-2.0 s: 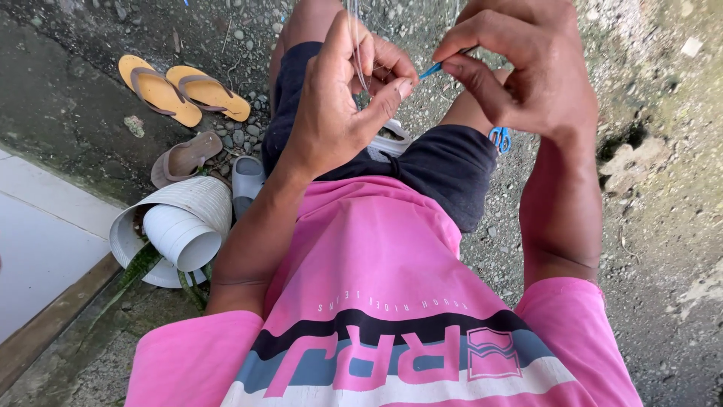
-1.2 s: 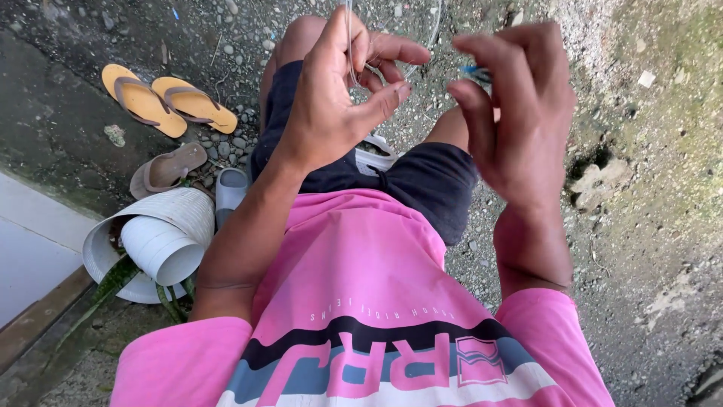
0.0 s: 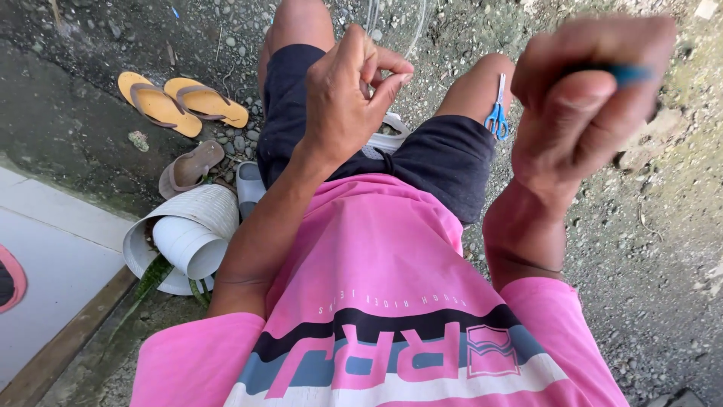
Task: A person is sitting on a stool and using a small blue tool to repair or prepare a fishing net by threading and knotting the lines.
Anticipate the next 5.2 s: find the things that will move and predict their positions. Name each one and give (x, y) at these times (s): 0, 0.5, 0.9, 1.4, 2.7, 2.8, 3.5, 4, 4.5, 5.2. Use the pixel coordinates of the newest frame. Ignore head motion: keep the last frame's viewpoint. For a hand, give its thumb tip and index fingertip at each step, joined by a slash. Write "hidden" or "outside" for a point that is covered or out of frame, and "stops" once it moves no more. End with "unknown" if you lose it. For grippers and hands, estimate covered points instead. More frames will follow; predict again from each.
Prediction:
blue netting needle: (616, 75) (465, 50) (437, 61) (366, 214) (461, 59) (464, 58) (473, 82) (511, 56) (507, 77) (476, 168)
clear fishing net line: (407, 54) (343, 88) (347, 88) (350, 99) (389, 69) (396, 69) (410, 77) (405, 63) (398, 63) (374, 78)
left hand: (404, 70)/(366, 79) (399, 81)/(352, 86) (406, 91)/(355, 89) (408, 101)/(334, 80) (373, 57)/(366, 4) (384, 52)/(387, 1) (415, 55)/(401, 54) (433, 82)/(413, 72) (413, 68)/(403, 57) (399, 82)/(383, 73)
right hand: (597, 82)/(566, 61) (461, 39)/(456, 23) (442, 65)/(431, 45) (340, 238)/(316, 246) (417, 67)/(415, 46) (419, 64)/(418, 47) (436, 84)/(442, 81) (524, 71)/(467, 28) (472, 63)/(494, 36) (426, 137)/(425, 120)

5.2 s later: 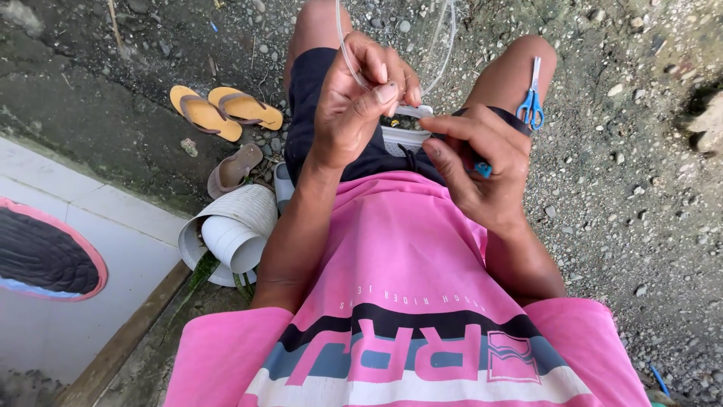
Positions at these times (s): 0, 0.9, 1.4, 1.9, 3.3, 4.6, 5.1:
blue netting needle: (482, 170) (541, 193) (435, 130) (457, 130) (422, 143) outside (626, 47)
clear fishing net line: (367, 86) (361, 81) (369, 85) (367, 70) (370, 51) (367, 58) (379, 41)
left hand: (392, 88)/(378, 80) (380, 90)/(351, 83) (377, 108)/(332, 69) (344, 72)/(318, 62) (405, 90)/(351, 56) (422, 61)/(365, 64) (431, 38)/(386, 63)
right hand: (428, 140)/(427, 122) (497, 180)/(497, 159) (454, 136)/(421, 132) (463, 141)/(447, 120) (425, 147)/(411, 145) outside (561, 38)/(519, 21)

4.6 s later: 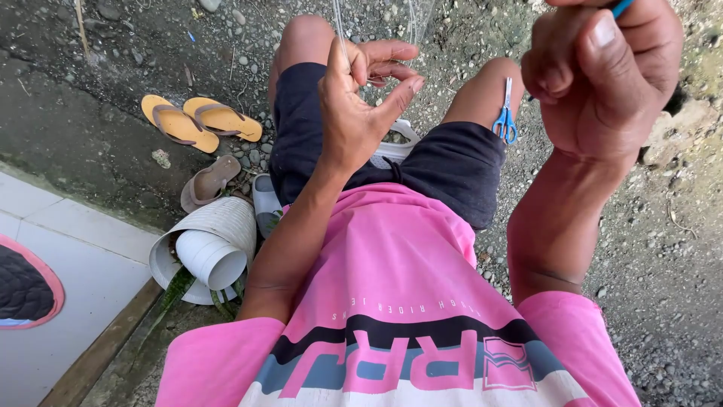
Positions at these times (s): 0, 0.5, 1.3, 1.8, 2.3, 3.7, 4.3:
blue netting needle: (618, 9) (614, 73) (521, 95) (559, 149) (500, 120) (475, 100) (489, 114)
blue-handled scissors: (506, 113) (506, 113) (515, 96) (502, 159) (459, 140) (442, 122) (447, 132)
clear fishing net line: (367, 74) (378, 58) (421, 97) (401, 108) (381, 126) (354, 110) (393, 122)
left hand: (419, 78)/(366, 80) (427, 57)/(384, 79) (441, 95)/(413, 104) (440, 103)/(397, 115) (436, 111)/(398, 135) (378, 108)/(372, 114) (367, 125)/(380, 132)
right hand: (596, 25)/(556, 2) (559, 63)/(517, 46) (494, 100)/(524, 100) (507, 127)/(493, 117) (450, 107)/(445, 116) (443, 83)/(426, 81) (418, 102)/(429, 105)

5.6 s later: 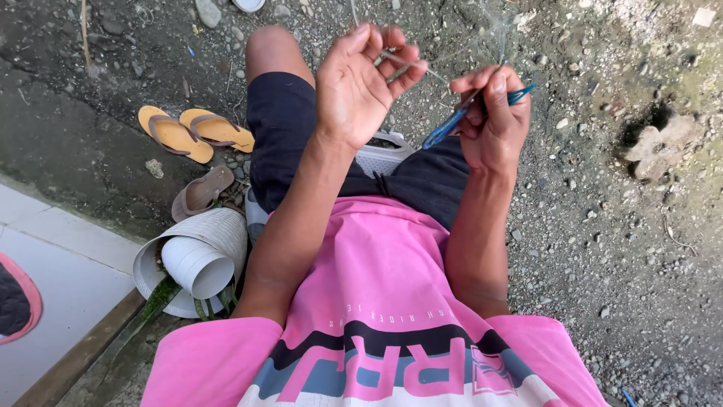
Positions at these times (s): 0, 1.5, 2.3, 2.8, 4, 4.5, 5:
blue netting needle: (511, 98) (482, 97) (497, 100) (495, 105) (487, 126) (477, 120) (491, 86)
blue-handled scissors: (459, 115) (438, 115) (460, 109) (460, 111) (442, 143) (447, 129) (458, 120)
clear fishing net line: (412, 64) (385, 89) (395, 94) (403, 120) (399, 112) (392, 107) (396, 101)
left hand: (373, 35)/(378, 44) (405, 86)/(377, 91) (348, 71)/(362, 69) (394, 108)/(375, 102) (409, 107)/(382, 96) (408, 102)/(383, 96) (383, 89)/(366, 83)
right hand: (493, 73)/(484, 89) (422, 83)/(419, 84) (463, 86)/(453, 97) (462, 89)/(452, 100) (419, 134)/(434, 127) (421, 113)/(431, 104) (459, 73)/(447, 94)

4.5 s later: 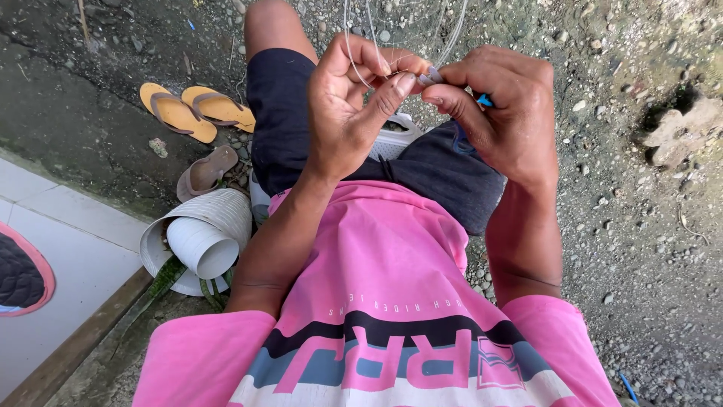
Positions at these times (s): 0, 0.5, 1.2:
blue netting needle: (483, 101) (500, 63) (493, 103)
blue-handled scissors: (450, 111) (463, 100) (448, 132)
clear fishing net line: (390, 86) (395, 79) (402, 75)
left hand: (408, 80)/(381, 73) (381, 66)/(362, 58) (374, 55)/(361, 56)
right hand: (422, 93)/(434, 83) (465, 48)/(452, 72) (480, 88)/(468, 101)

